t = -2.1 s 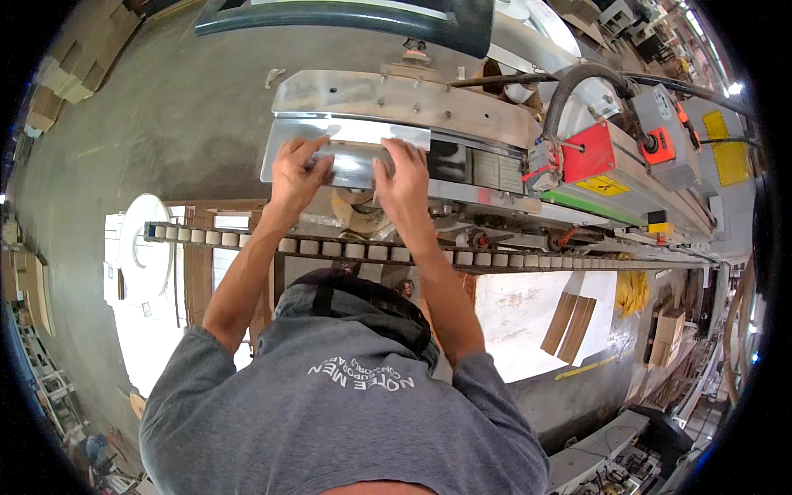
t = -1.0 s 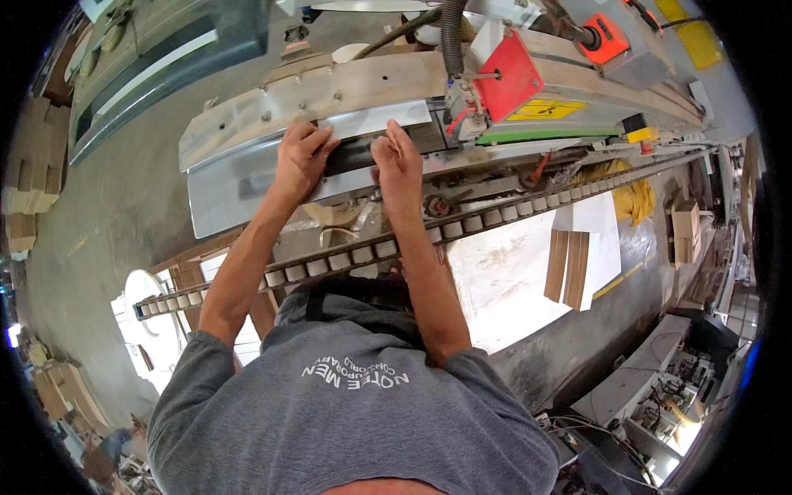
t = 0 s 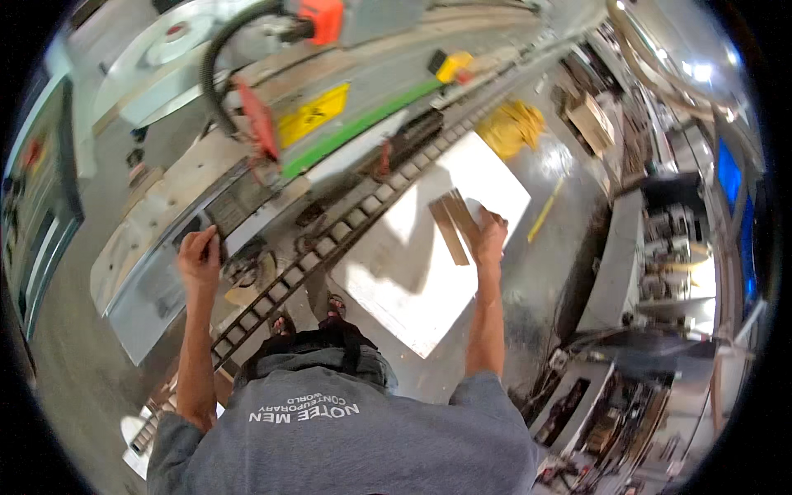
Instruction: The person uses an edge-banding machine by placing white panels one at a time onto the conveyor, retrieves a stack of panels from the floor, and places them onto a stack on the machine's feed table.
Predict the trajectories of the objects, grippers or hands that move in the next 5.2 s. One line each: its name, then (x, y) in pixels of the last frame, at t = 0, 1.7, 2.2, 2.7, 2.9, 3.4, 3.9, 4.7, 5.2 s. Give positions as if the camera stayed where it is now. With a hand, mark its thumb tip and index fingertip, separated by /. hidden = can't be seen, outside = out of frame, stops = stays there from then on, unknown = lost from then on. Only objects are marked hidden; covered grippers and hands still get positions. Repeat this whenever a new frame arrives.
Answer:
narrow white panel: (478, 219) (186, 226) (235, 180) hidden hidden hidden hidden hidden hidden
narrow white panel: hidden (475, 222) (475, 222) (477, 221) (477, 221) (458, 210) (167, 262) (175, 237) (225, 190)
left hand: (214, 238)/(213, 229) (174, 263)/(166, 251) (222, 212)/(216, 201) (236, 195)/(234, 183) (215, 223)/(214, 213) (200, 258)/(198, 250) (159, 298)/(149, 288) (170, 270)/(158, 260) (213, 222)/(203, 211)
right hand: (474, 226)/(485, 209) (195, 259)/(202, 231) (242, 210)/(248, 186) (435, 214)/(448, 195) (477, 227)/(494, 212) (453, 236)/(464, 214) (193, 259)/(176, 248) (186, 270)/(193, 240) (229, 223)/(239, 195)

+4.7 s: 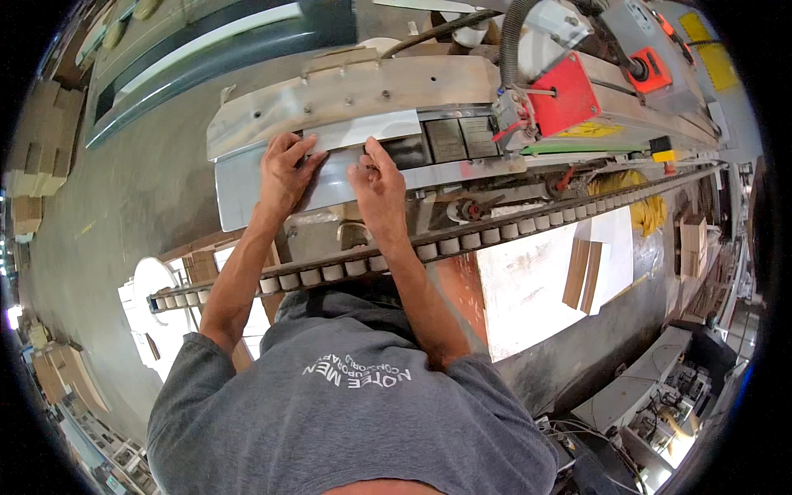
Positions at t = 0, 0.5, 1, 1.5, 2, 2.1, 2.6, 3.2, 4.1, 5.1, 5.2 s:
narrow white panel: (363, 129) (447, 118) hidden hidden hidden hidden hidden hidden hidden hidden hidden
narrow white panel: (603, 281) (603, 281) (603, 281) (600, 273) (366, 175) (349, 158) (335, 134) (384, 126) hidden hidden hidden
narrow white panel: hidden hidden hidden hidden (598, 280) (598, 280) (598, 280) (598, 280) hidden (355, 146) (346, 136)
left hand: (321, 156)/(314, 139) (403, 136)/(400, 120) (461, 129)/(460, 113) (411, 159)/(416, 148) (301, 175)/(300, 160) (285, 179)/(281, 164) (297, 163)/(290, 144) (334, 151)/(329, 135) (458, 124)/(461, 106) (287, 164)/(283, 149) (280, 166)/(274, 148)
right hand: (350, 168)/(371, 141) (428, 150)/(446, 128) (554, 234)/(568, 219) (587, 281)/(604, 270) (386, 192)/(380, 160) (361, 170)/(354, 141) (327, 178)/(350, 146) (363, 161)/(388, 134) (574, 243)/(594, 235) (370, 160)/(364, 128) (357, 152)/(356, 121)

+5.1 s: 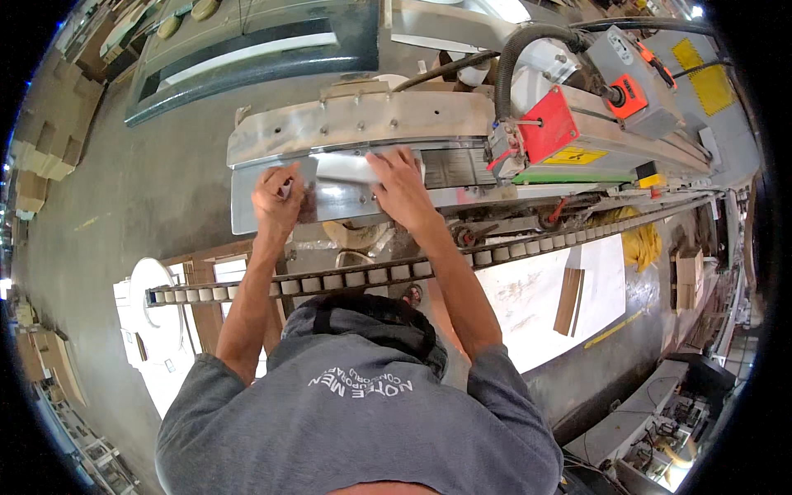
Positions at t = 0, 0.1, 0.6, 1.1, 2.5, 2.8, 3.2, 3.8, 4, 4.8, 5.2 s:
narrow white panel: (363, 168) (355, 158) (365, 155) (428, 147) hidden hidden hidden hidden hidden hidden hidden
narrow white panel: (584, 306) (584, 306) (584, 306) (584, 306) (526, 244) (359, 178) (352, 162) (384, 152) (413, 150) hidden hidden
left hand: (299, 181)/(297, 166) (292, 182)/(289, 165) (321, 177)/(317, 158) (381, 166)/(379, 154) (379, 175)/(383, 164) (311, 180)/(312, 166) (312, 181)/(309, 162) (341, 173)/(337, 158) (370, 169)/(366, 154) (448, 157)/(451, 144) (397, 172)/(398, 162)
right hand: (374, 185)/(371, 154) (363, 176)/(364, 147) (344, 192)/(369, 168) (397, 179)/(422, 159) (528, 275)/(541, 253) (379, 197)/(374, 174) (349, 200)/(363, 176) (374, 184)/(395, 162) (402, 179)/(423, 159) (569, 280)/(586, 275) (568, 303)/(581, 299)

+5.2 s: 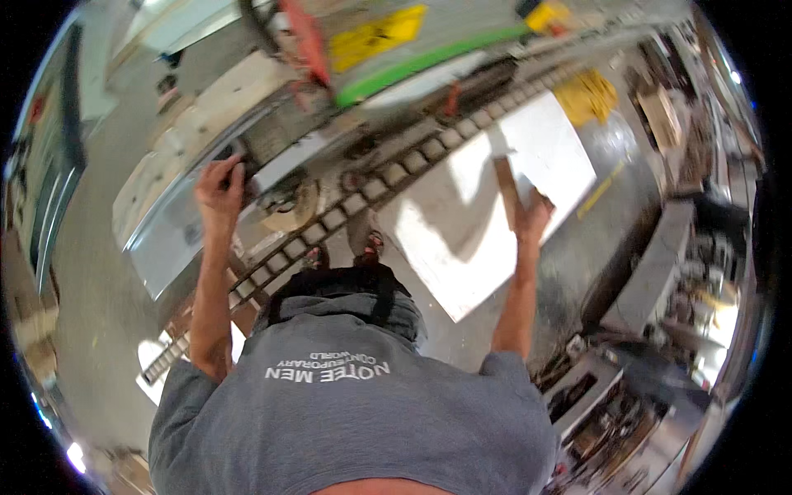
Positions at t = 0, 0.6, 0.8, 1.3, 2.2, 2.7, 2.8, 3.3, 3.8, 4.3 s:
narrow white panel: (525, 191) (195, 195) (183, 188) (193, 179) (277, 110) hidden hidden hidden hidden hidden
narrow white panel: hidden (520, 194) (520, 194) (520, 194) (520, 194) (521, 190) (521, 191) (299, 188) (179, 193) (189, 184)
left hand: (240, 165)/(237, 154) (172, 230)/(163, 220) (175, 229)/(160, 218) (187, 209)/(176, 199) (269, 135)/(260, 124) (272, 121)/(269, 105) (260, 141)/(255, 127) (198, 215)/(191, 203) (176, 225)/(162, 216) (182, 215)/(169, 206)
right hand: (518, 197)/(532, 187) (222, 193)/(203, 180) (217, 208)/(213, 182) (204, 216)/(210, 179) (301, 168)/(301, 132) (511, 191)/(534, 179) (509, 200)/(528, 189) (335, 204)/(325, 179) (209, 213)/(211, 194) (199, 219)/(205, 184)

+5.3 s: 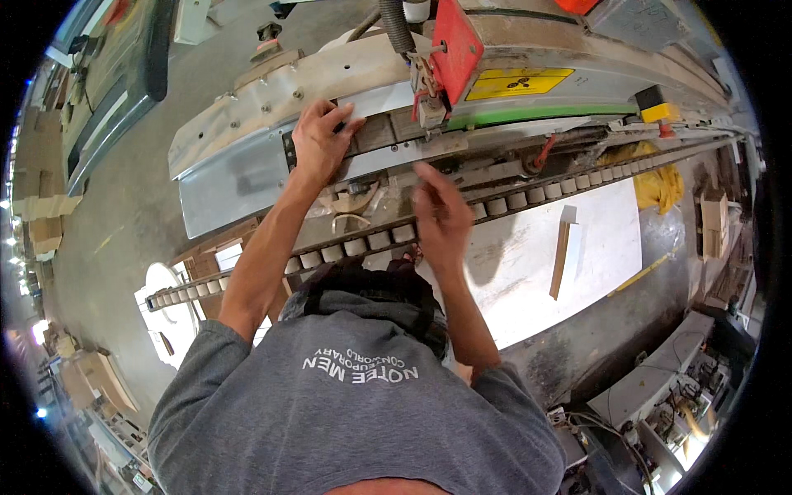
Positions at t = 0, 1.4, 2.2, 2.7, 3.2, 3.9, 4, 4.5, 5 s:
narrow white panel: (570, 261) (279, 159) (264, 141) (310, 120) (365, 104) hidden hidden hidden hidden
narrow white panel: hidden (566, 265) (566, 265) (566, 265) (566, 265) (556, 246) (563, 249) (432, 197) (277, 147)
left hand: (358, 123)/(350, 110) (232, 188)/(227, 174) (248, 164)/(240, 151) (282, 148)/(276, 134) (336, 127)/(331, 113) (346, 125)/(349, 113) (348, 130)/(352, 117) (278, 141)/(278, 130) (243, 177)/(234, 162)
right hand: (420, 195)/(424, 171) (291, 172)/(282, 154) (264, 176)/(283, 144) (302, 149)/(329, 121) (360, 137)/(386, 111) (549, 256)/(571, 248) (552, 262)/(570, 253) (427, 224)/(443, 198) (278, 161)/(272, 144)

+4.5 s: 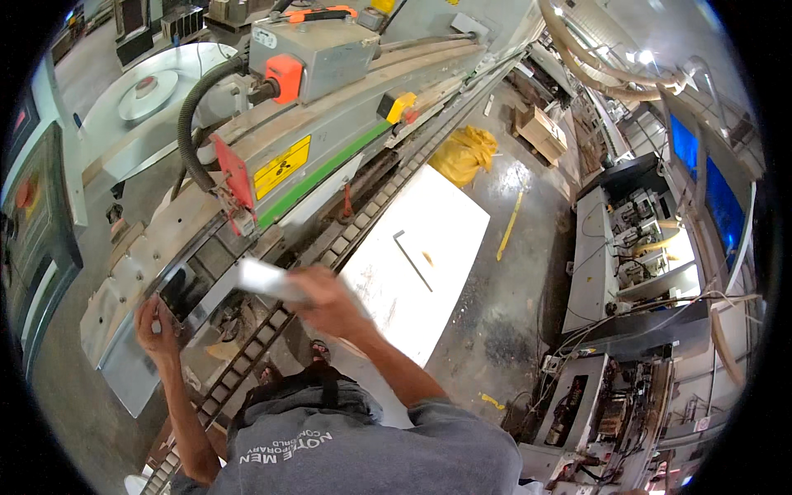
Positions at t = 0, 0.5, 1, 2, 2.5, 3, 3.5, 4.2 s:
narrow white panel: (280, 283) (160, 311) (156, 301) (211, 238) hidden hidden hidden hidden
narrow white panel: (418, 260) (418, 260) (418, 260) (418, 260) (413, 257) (374, 270) (144, 325) (144, 316)
left hand: (159, 306)/(155, 296) (148, 351)/(135, 341) (146, 337)/(134, 326) (203, 266)/(195, 255) (213, 250)/(203, 237) (181, 324)/(175, 313) (142, 366)/(129, 356) (133, 352)/(124, 340)
right hand: (291, 306)/(287, 279) (166, 324)/(155, 312) (165, 333)/(167, 304) (217, 269)/(221, 240) (405, 262)/(420, 244) (378, 283)/(380, 262) (161, 330)/(149, 322) (156, 340)/(157, 311)

